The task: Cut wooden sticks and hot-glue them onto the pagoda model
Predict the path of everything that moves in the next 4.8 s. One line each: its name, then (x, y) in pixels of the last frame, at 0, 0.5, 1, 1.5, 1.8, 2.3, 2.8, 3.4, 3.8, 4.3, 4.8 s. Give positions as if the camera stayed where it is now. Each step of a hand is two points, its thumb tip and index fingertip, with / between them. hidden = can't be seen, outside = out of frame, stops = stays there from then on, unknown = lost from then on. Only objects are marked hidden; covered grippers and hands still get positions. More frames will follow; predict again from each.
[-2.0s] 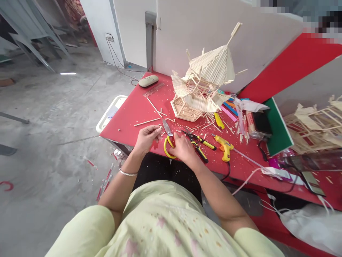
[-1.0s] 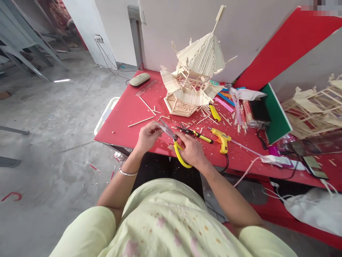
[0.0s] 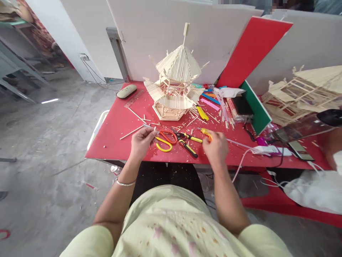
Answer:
yellow hot glue gun: (207, 133) (214, 136) (211, 90) (179, 91) (178, 90) (178, 90) (180, 89) stops
short wooden stick piece: (154, 129) (151, 113) (152, 101) (153, 99) (154, 99) (155, 99) (157, 98) stops
left hand: (158, 131)/(156, 131) (154, 116)/(152, 120) (152, 103)/(151, 110) (152, 101)/(151, 109) (153, 101)/(151, 109) (154, 101)/(150, 109) (156, 100)/(151, 108) (157, 98)/(151, 105) (157, 98)/(151, 105) (156, 96)/(152, 104) (154, 99)/(151, 105)
right hand: (204, 138)/(206, 132) (214, 141)/(214, 142) (198, 108)/(207, 99) (180, 103)/(185, 92) (180, 102)/(183, 92) (181, 102)/(185, 93) (183, 101)/(187, 93) stops

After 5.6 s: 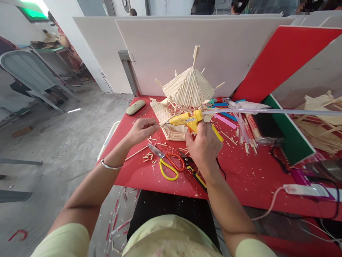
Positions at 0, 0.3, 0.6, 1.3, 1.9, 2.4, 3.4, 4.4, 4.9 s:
scissors with red and yellow handles: (167, 161) (167, 161) (167, 161) (167, 161) (166, 164) (166, 164) (162, 161) (162, 166) (162, 166)
yellow hot glue gun: (189, 119) (190, 119) (190, 118) (210, 129) (228, 161) (228, 162) (232, 168) stops
left hand: (159, 127)/(156, 133) (159, 127)/(156, 133) (158, 128)/(157, 132) (153, 132)/(155, 139) (179, 170)/(184, 170) (181, 174)/(176, 176) (137, 155)/(139, 152) (171, 156)/(176, 156) (169, 139)/(173, 140)
right hand: (191, 131)/(198, 120) (192, 130)/(199, 119) (191, 129)/(199, 118) (197, 139)/(217, 130) (230, 176)/(233, 171) (227, 174)/(233, 166) (169, 169)/(169, 157) (198, 140)/(199, 132) (195, 135)/(191, 132)

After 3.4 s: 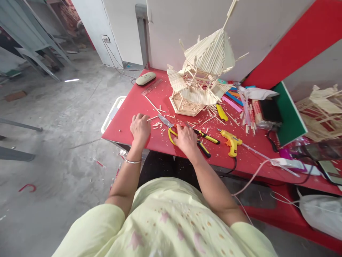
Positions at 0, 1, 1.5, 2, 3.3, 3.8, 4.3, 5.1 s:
wooden stick pagoda model: (200, 76) (200, 76) (198, 75) (195, 74) stops
thin wooden stick: (152, 119) hidden hidden hidden hidden (169, 91) (167, 91) (170, 93)
left hand: (149, 121)/(150, 120) (183, 123)/(187, 123) (180, 109)/(184, 110) (170, 100)/(172, 100) unknown
right hand: (178, 136)/(178, 127) (208, 113)/(209, 108) (204, 111)/(201, 108) unknown

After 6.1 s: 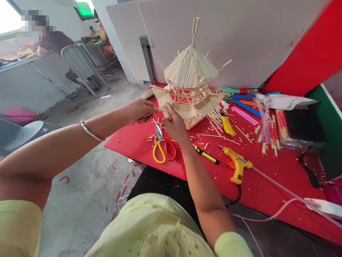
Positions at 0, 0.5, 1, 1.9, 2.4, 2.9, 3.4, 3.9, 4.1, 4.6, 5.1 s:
black and yellow cutting pliers: (203, 153) (194, 151) (194, 150) (185, 161) (182, 160) (183, 161) (184, 161) (182, 168) (184, 166) (181, 169) (194, 156)
thin wooden stick: (160, 108) (150, 124) (162, 141) (168, 147) (167, 145) (169, 146) (169, 148) (171, 144) (176, 139) (175, 138) (161, 142)
left hand: (161, 111)/(157, 113) (148, 128)/(148, 131) (161, 145)/(162, 148) (167, 149)/(166, 156) (165, 149)/(164, 157) (167, 151)/(166, 156) (168, 151)/(165, 160) (170, 146)/(172, 150) (176, 141)/(178, 143) (178, 145)/(182, 130) (163, 143)/(168, 140)
right hand: (165, 119)/(166, 101) (179, 155)/(179, 147) (190, 161)/(201, 152) (184, 178)/(183, 158) (182, 178)/(181, 156) (182, 174)/(182, 160) (186, 177)/(184, 162) (182, 192)/(177, 178) (185, 191)/(177, 175) (188, 196)/(171, 177) (192, 170)/(199, 158)

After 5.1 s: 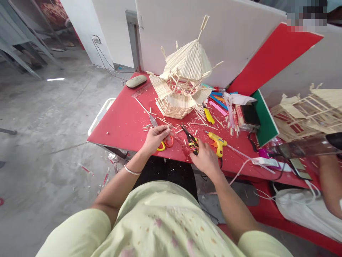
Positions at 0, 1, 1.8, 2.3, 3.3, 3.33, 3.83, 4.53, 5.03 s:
scissors with red and yellow handles: (161, 138) (172, 145) (176, 152) (178, 150) (170, 147) (170, 147) (169, 146) (171, 143) (164, 139)
thin wooden stick: (168, 129) (152, 132) (159, 138) (161, 138) (156, 137) (156, 137) (156, 136) (156, 131) (151, 129)
left hand: (172, 129)/(172, 127) (153, 133)/(154, 132) (161, 138)/(162, 142) (163, 140)/(163, 141) (156, 133)/(152, 135) (156, 133)/(152, 135) (157, 131)/(153, 134) (155, 130)/(154, 132) (150, 127)/(148, 130)
right hand: (192, 152)/(195, 141) (169, 153)/(172, 136) (172, 156)/(173, 142) (175, 151)/(177, 144) (167, 151)/(170, 140) (167, 151)/(170, 140) (164, 151)/(169, 139) (166, 147)/(170, 138) (164, 142)/(170, 131)

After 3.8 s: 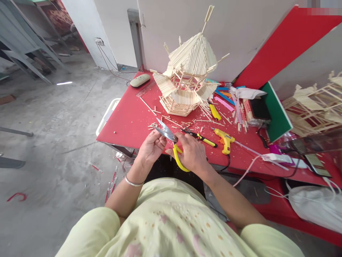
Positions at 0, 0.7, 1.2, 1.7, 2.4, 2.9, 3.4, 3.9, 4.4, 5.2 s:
scissors with red and yellow handles: (175, 143) (177, 141) (169, 137) stops
yellow hot glue gun: (226, 140) (226, 140) (226, 140) (226, 140) (237, 133) (218, 89) (193, 85) stops
thin wooden stick: (161, 133) (161, 129) (157, 127) (163, 128) (161, 104) (163, 92) (164, 93) (166, 93) (166, 94) (170, 91)
left hand: (163, 129)/(159, 132) (160, 128)/(160, 130) (155, 125)/(154, 128) (167, 133)/(165, 129) (166, 108)/(162, 106) (165, 94)/(161, 97) (167, 94)/(161, 99) (168, 93)/(162, 99) (168, 93)/(162, 100) (171, 92)/(165, 100)
right hand: (170, 149)/(175, 136) (172, 145)/(176, 135) (170, 140)/(175, 128) (187, 133)/(183, 134) (232, 139)/(231, 138) (207, 101)/(221, 93) (196, 95)/(201, 84) (196, 95)/(199, 86) (196, 95)/(199, 85) (198, 94)/(202, 85)

